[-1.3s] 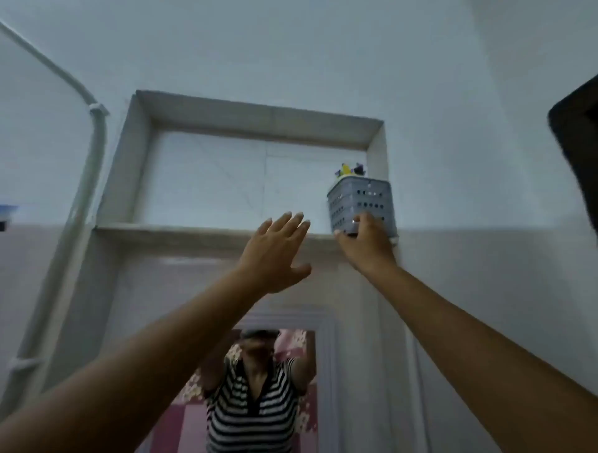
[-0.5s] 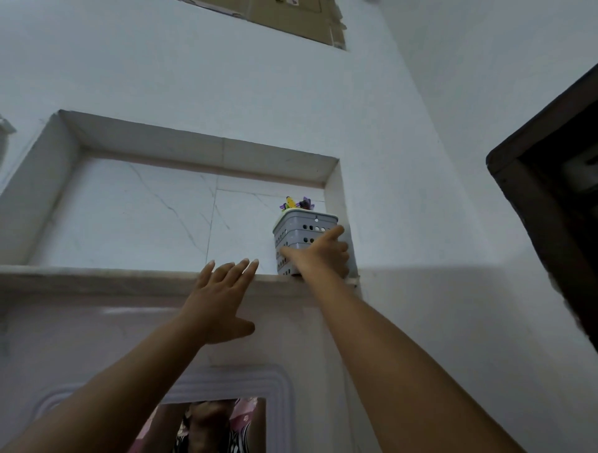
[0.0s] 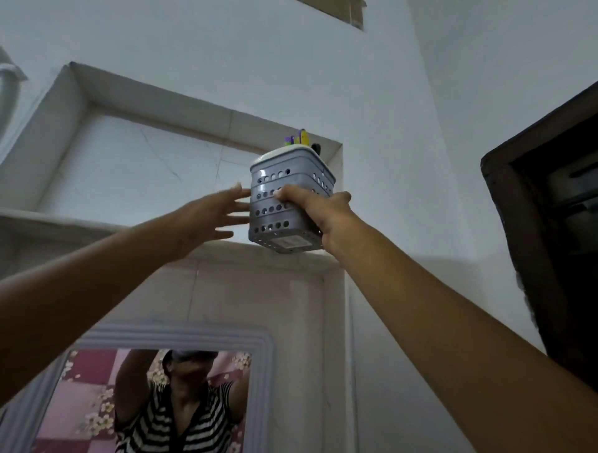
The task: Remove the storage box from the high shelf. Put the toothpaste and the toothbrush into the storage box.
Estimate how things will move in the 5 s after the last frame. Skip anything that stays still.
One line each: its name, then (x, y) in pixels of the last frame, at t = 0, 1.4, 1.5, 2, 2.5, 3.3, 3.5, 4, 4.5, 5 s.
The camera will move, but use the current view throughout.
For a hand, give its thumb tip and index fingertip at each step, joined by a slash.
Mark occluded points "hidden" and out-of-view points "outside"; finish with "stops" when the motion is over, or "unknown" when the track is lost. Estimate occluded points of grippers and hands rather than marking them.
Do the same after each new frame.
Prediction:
grey perforated storage box: (291, 199) outside outside outside outside hidden hidden hidden outside outside
bunch of purple and green toothbrushes: (299, 140) hidden hidden hidden hidden hidden hidden hidden outside outside
left hand: (244, 187)/(257, 196) outside outside outside outside outside outside outside outside unknown

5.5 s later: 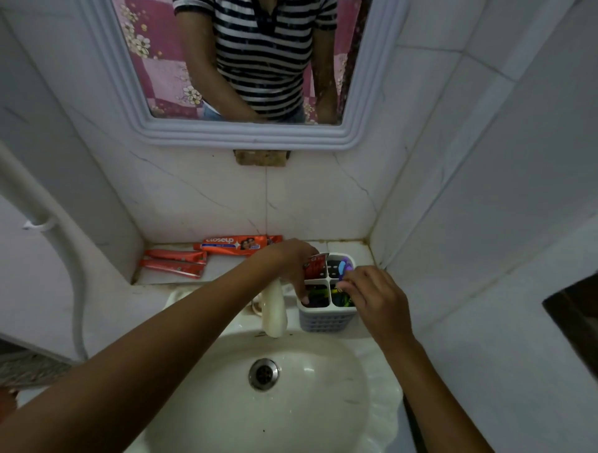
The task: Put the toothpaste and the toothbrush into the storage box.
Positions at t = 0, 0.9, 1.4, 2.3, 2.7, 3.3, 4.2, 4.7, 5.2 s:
large red Closeup toothpaste tube: (237, 245) (237, 245) (237, 245) (237, 245) (237, 245) (208, 246) (249, 219) (348, 239) (344, 269)
bunch of purple and green toothbrushes: (354, 286) (358, 295) (349, 293) (360, 289) (356, 304) (361, 302) (356, 303) (356, 303) (360, 306)
left hand: (309, 300)/(317, 268) (307, 299)/(318, 265) (308, 301)/(319, 268) (311, 297)/(320, 259) (311, 292)/(322, 261) (293, 262)/(299, 255) (245, 207)/(246, 209) (337, 238)/(345, 230) (270, 236)/(279, 227)
right hand: (343, 279)/(348, 279) (371, 288)/(367, 273) (350, 288)/(359, 271) (347, 284)/(351, 278) (352, 283)/(359, 271) (330, 328)/(350, 281) (327, 331)/(345, 282) (326, 329)/(347, 279) (324, 329)/(349, 278)

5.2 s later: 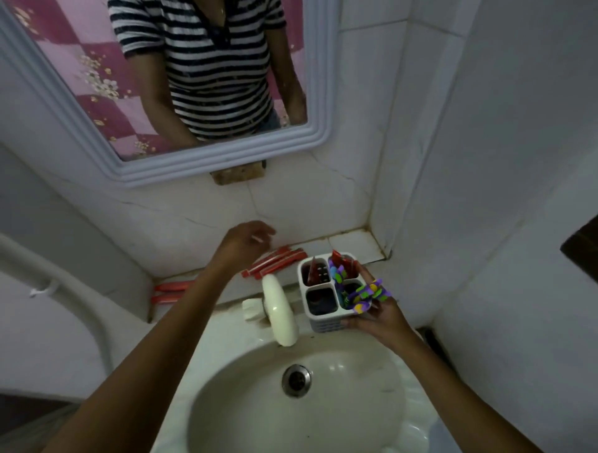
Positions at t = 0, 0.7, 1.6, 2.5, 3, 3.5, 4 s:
small red toothpaste tube: (267, 259) (281, 252) (319, 301) stops
small red toothpaste tube: (281, 263) (281, 263) (281, 263) (312, 222) (328, 218) (334, 255) hidden
small red toothpaste tube: (167, 299) (167, 299) (167, 299) (167, 299) (167, 299) (167, 299) (197, 297)
left hand: (266, 247)/(273, 235) (275, 272)/(270, 264) (270, 250)/(272, 238) (328, 253)/(323, 235) (335, 246)/(336, 227) (343, 254)/(339, 240) (198, 296)/(198, 286)
right hand: (340, 325)/(353, 270) (337, 323)/(351, 268) (337, 326)/(351, 270) (339, 331)/(347, 277) (343, 329)/(351, 275) (344, 329)/(350, 277) (346, 307)/(346, 289)

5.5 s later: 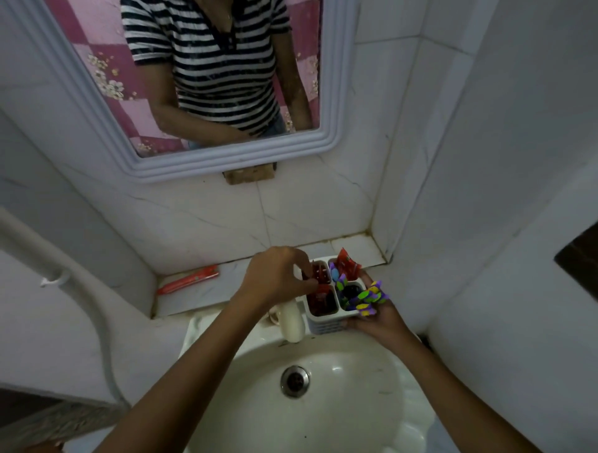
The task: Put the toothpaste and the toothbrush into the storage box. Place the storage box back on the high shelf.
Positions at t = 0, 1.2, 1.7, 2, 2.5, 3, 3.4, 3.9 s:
grey perforated storage box: (335, 294) (332, 294) (333, 294) (330, 302) (365, 246) hidden hidden hidden
large red Closeup toothpaste tube: (348, 264) (348, 264) (346, 263) (345, 271) (392, 167) hidden hidden hidden
small red toothpaste tube: (321, 297) (318, 299) (322, 302) (321, 312) hidden hidden hidden hidden
small red toothpaste tube: (188, 279) (290, 250) (313, 278) (319, 284) hidden hidden hidden hidden
bunch of purple and green toothbrushes: (369, 298) (369, 299) (369, 295) (365, 302) (405, 213) hidden hidden hidden
left hand: (315, 278)/(308, 272) (306, 262)/(299, 242) (324, 294)/(309, 262) (317, 308)/(306, 264) (345, 198)/(335, 170) unknown
right hand: (341, 326)/(348, 309) (340, 327)/(345, 287) (345, 333)/(351, 254) (347, 333)/(345, 267) (366, 256)/(402, 191) unknown

